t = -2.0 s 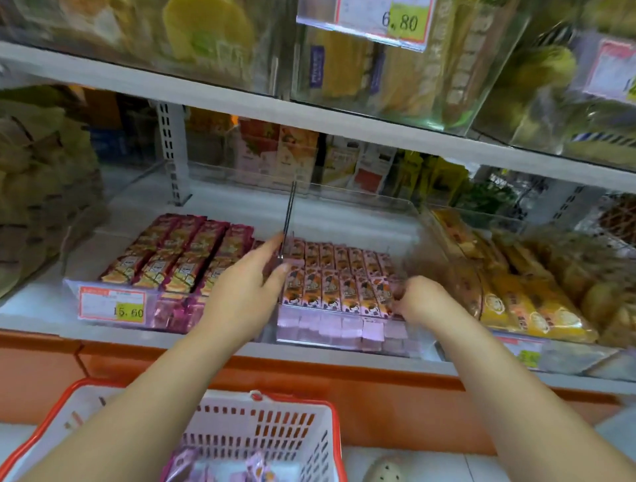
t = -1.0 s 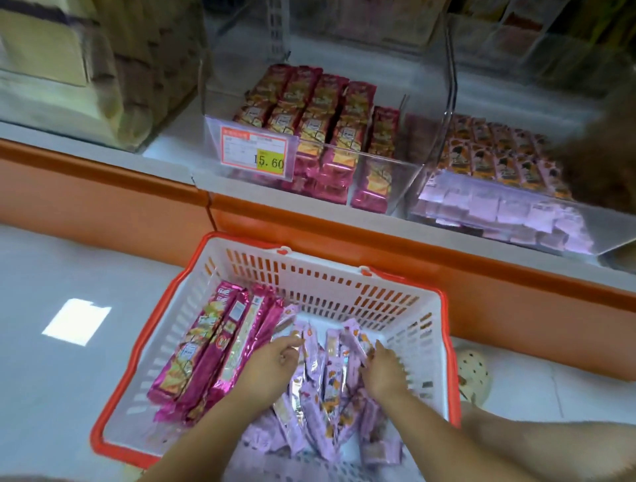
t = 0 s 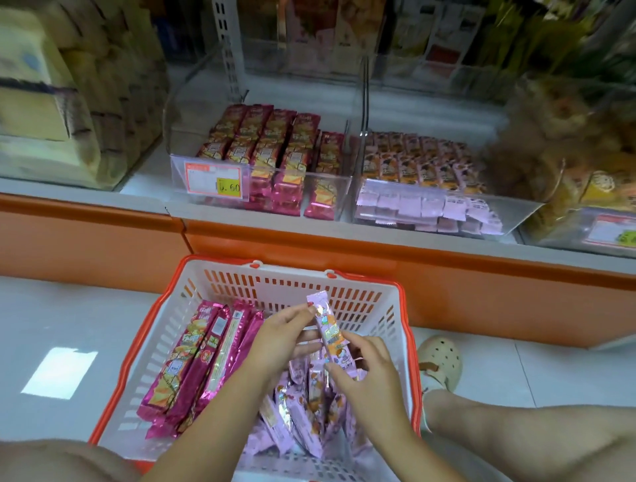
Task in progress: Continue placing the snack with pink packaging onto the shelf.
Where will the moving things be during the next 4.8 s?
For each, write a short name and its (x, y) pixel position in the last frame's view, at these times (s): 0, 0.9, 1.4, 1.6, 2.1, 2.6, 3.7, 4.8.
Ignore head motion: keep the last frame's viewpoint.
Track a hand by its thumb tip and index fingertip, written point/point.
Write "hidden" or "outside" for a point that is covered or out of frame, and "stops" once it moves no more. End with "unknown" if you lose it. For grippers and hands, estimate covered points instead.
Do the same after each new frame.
light pink snack packet: (331, 332) (499, 167) (490, 183) stops
light pink snack packet: hidden hidden hidden (358, 339) (354, 364) (338, 357) (355, 297) (368, 134)
left hand: (316, 311)/(323, 311) (378, 123)/(362, 94) (372, 123)/(361, 91) (336, 195)/(346, 174) (271, 368)/(277, 359) (327, 382)/(329, 362) (347, 330)/(344, 309) (373, 135)/(368, 95)
right hand: (327, 365)/(336, 332) (502, 171)/(533, 167) (503, 170)/(533, 151) (416, 269)/(418, 248) (355, 395)/(348, 376) (342, 333)/(348, 333) (354, 309)/(361, 282) (361, 132)/(377, 143)

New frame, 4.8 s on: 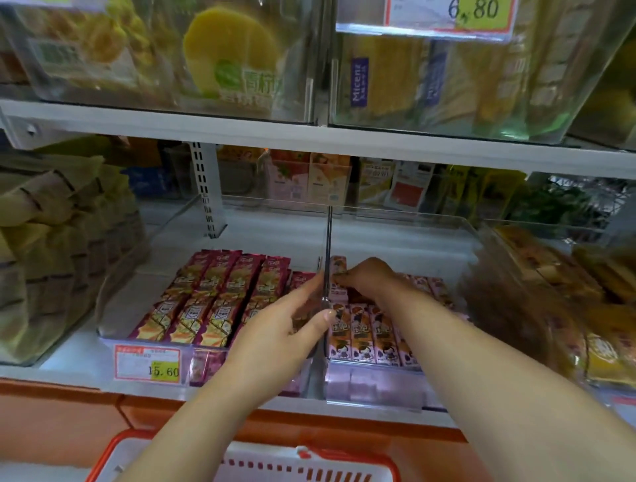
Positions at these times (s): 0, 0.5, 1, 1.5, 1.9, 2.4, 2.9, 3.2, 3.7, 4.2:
light pink snack packet: hidden hidden outside outside outside outside (351, 379) (387, 254) (355, 275) (357, 280)
left hand: (332, 308)/(327, 263) outside/(256, 468) outside outside outside outside (302, 369)/(302, 332) (337, 303)/(327, 259) (334, 302)/(324, 256) (227, 478)/(242, 453)
right hand: (331, 277)/(349, 283) (373, 357)/(375, 333) outside outside outside outside (351, 414)/(362, 388) (379, 264)/(381, 274) (346, 287)/(355, 289) (370, 389)/(364, 371)

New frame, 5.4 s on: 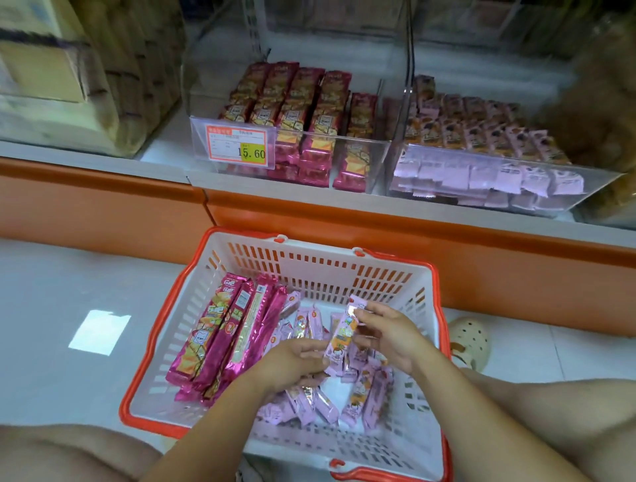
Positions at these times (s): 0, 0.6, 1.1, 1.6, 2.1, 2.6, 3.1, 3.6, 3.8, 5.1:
light pink snack packet: (344, 332) (364, 293) (529, 42) (444, 99) (449, 94) stops
light pink snack packet: hidden hidden hidden hidden hidden (318, 330) (315, 332) (340, 337) (343, 329) (469, 98)
left hand: (327, 363)/(326, 345) (353, 330)/(354, 304) (438, 75)/(418, 14) (429, 78)/(410, 43) (306, 230)/(314, 212) (272, 323)/(280, 313) (290, 316)/(292, 306) (329, 321)/(329, 309) (334, 312)/(335, 304) (408, 44)/(414, 7)
right hand: (353, 313)/(349, 310) (368, 302)/(376, 266) (510, 56)/(530, 35) (435, 102)/(445, 110) (396, 194)/(388, 176) (308, 337)/(325, 321) (321, 339)/(320, 328) (347, 352)/(345, 332) (351, 347)/(348, 327) (507, 38)/(509, 28)

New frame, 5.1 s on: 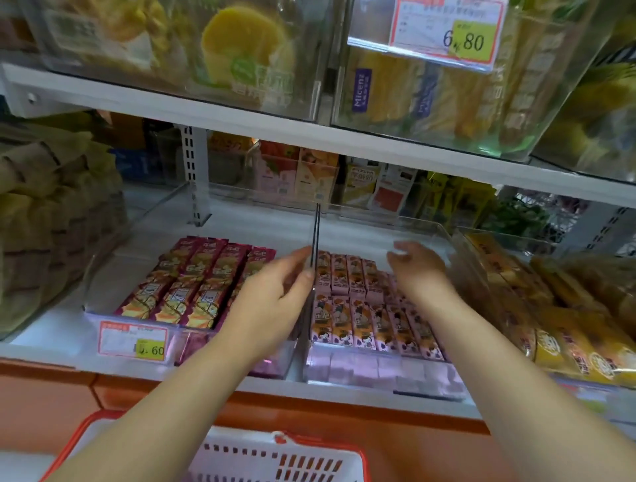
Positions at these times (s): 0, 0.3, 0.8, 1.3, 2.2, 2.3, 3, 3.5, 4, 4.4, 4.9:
light pink snack packet: outside outside outside outside outside (283, 480) (391, 280) stops
left hand: (304, 265)/(309, 236) (205, 465)/(225, 440) outside outside outside (254, 454)/(264, 429) (327, 280)/(316, 240) (285, 310)/(290, 272) outside outside outside
right hand: (388, 248)/(390, 238) (280, 434)/(264, 411) outside outside outside outside (386, 281)/(395, 286) (417, 277)/(412, 254) outside outside outside

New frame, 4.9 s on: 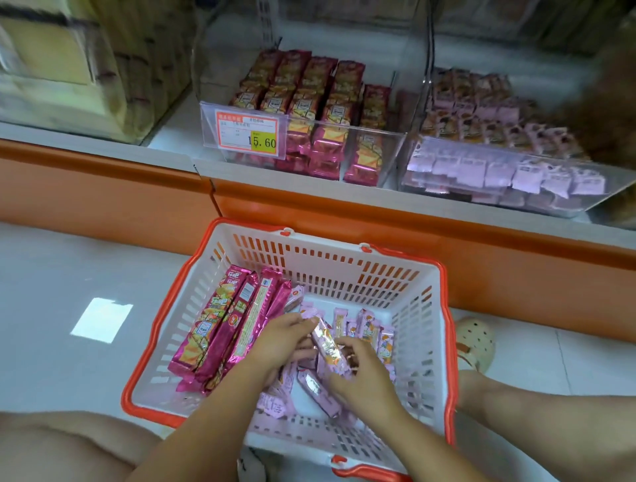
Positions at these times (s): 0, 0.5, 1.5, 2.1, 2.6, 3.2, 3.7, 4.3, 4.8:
light pink snack packet: (327, 344) (350, 336) (527, 93) (529, 100) stops
light pink snack packet: (319, 393) (319, 393) (319, 393) (319, 393) (312, 385) (330, 347) (346, 335) (612, 59) (552, 95)
left hand: (319, 321)/(313, 333) (343, 305)/(343, 307) (453, 46)/(445, 2) (305, 306)/(313, 293) (286, 344)/(296, 337) (323, 322)/(323, 330) (332, 316)/(336, 309) (445, 73)/(445, 14) (451, 57)/outside
right hand: (324, 374)/(332, 342) (346, 360)/(356, 331) (526, 100)/(520, 107) (369, 320)/(356, 311) (325, 402)/(327, 393) (329, 374)/(338, 343) (348, 362)/(356, 336) (600, 92)/outside (566, 91)/(576, 95)

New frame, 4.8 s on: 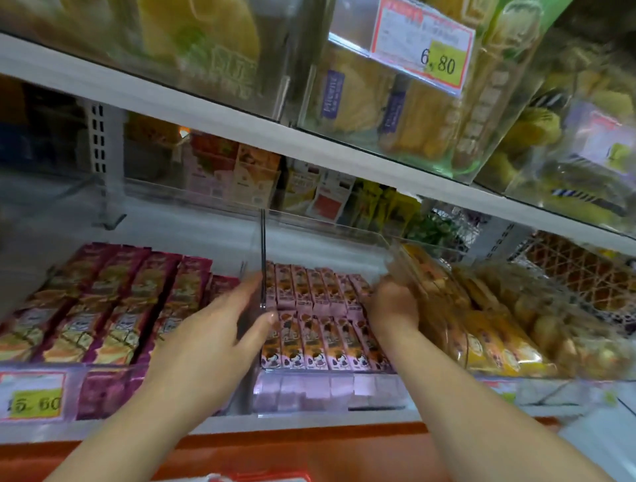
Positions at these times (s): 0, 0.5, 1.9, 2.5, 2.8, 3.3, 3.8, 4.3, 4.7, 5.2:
light pink snack packet: hidden hidden outside outside outside (278, 329) (278, 337) stops
left hand: (278, 302)/(266, 249) (275, 307)/(267, 254) outside outside (194, 461)/(217, 432) (257, 327)/(257, 283) (175, 439)/(184, 383) outside outside outside
right hand: (372, 290)/(379, 292) (362, 306)/(366, 308) outside outside outside (273, 331)/(281, 313) (321, 361)/(315, 330) outside outside outside

